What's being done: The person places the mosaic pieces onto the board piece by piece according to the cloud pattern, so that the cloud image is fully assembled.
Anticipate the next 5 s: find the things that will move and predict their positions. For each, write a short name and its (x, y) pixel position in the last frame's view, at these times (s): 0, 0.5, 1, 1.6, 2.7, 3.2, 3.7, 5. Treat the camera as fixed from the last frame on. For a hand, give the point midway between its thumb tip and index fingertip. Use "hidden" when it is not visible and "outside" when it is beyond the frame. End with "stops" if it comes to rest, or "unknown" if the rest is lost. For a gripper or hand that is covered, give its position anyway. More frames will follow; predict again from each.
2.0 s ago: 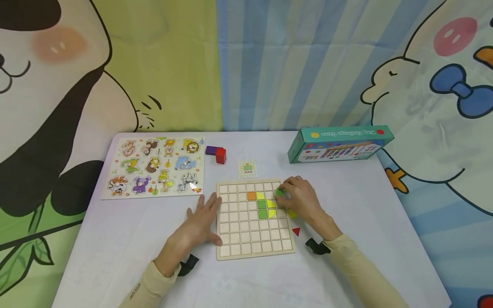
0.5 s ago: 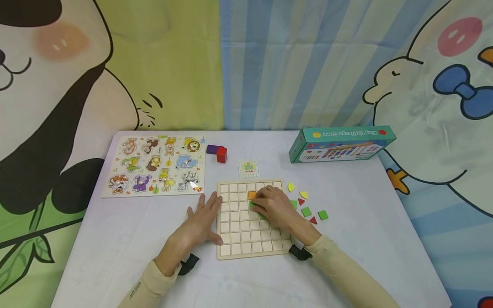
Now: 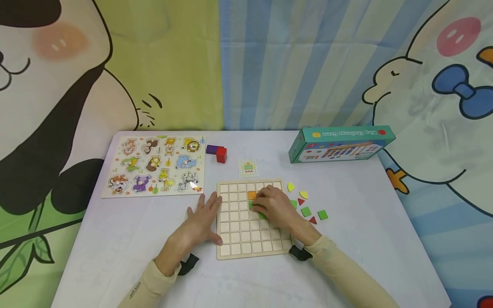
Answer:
green square tile: (323, 215) (323, 215) (323, 215) (323, 215) (299, 202) (263, 205) (255, 213) (252, 214)
right hand: (251, 208) (270, 203) (312, 204) (324, 220) (299, 207) (261, 209) (253, 216) (251, 220)

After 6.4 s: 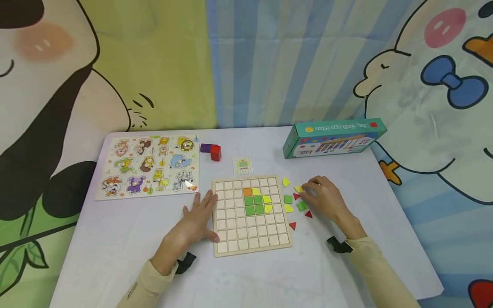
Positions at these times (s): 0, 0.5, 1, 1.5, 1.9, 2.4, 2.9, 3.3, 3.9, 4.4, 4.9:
yellow quarter-circle tile: (298, 189) (299, 189) (299, 189) (302, 191) (301, 194) (295, 187) (253, 188) (239, 192) stops
right hand: (300, 192) (299, 192) (297, 192) (300, 194) (302, 197) (295, 191) (253, 190) (238, 194) (237, 195) (252, 191) (289, 189)

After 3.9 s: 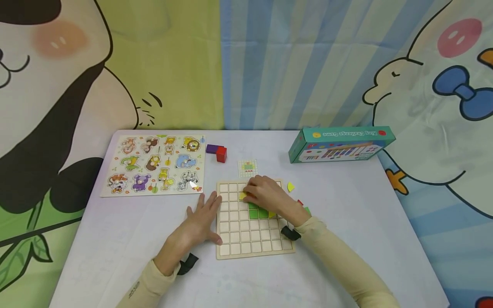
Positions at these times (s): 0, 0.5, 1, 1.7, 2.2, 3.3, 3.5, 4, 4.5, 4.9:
green square tile: (306, 211) (306, 211) (306, 211) (306, 211) (306, 209) (245, 203) stops
right hand: (241, 198) (256, 194) (293, 194) (307, 214) (308, 214) (244, 205) (243, 206) (242, 206) (255, 204) (286, 203)

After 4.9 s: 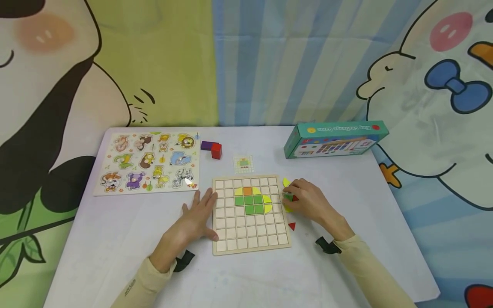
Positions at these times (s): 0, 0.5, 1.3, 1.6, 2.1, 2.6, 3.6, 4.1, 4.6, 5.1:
green square tile: (287, 198) (288, 199) (287, 196) (277, 194) (251, 202) (241, 210) stops
right hand: (282, 199) (289, 202) (287, 200) (278, 198) (251, 204) (240, 213) (235, 218) (242, 215) (279, 189) (284, 184)

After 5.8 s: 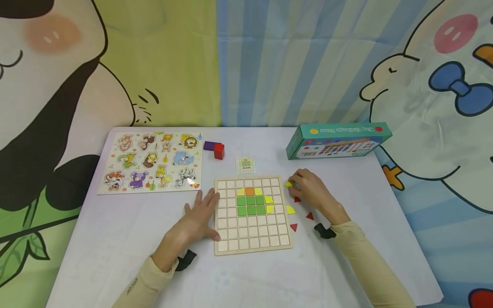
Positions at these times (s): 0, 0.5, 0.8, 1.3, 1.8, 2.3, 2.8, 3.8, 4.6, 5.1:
yellow quarter-circle tile: (288, 184) (272, 184) (246, 191) (230, 202) stops
right hand: (288, 187) (270, 187) (246, 193) (228, 203) (229, 205) (230, 206) (248, 200) (289, 214) (289, 206) (291, 206)

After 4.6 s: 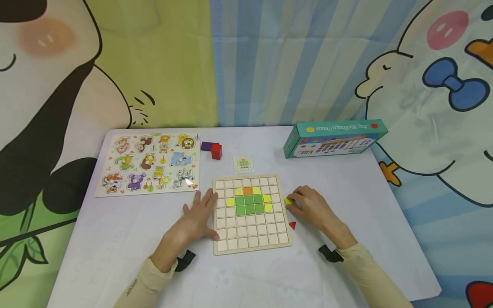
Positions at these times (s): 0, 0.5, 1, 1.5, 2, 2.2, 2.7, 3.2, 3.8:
yellow quarter-circle tile: (288, 202) (290, 202) (290, 201) (288, 198) (278, 198) (276, 196) (255, 197) (230, 206) (230, 210)
right hand: (287, 205) (289, 204) (290, 205) (287, 201) (276, 201) (275, 199) (254, 200) (229, 210) (228, 212)

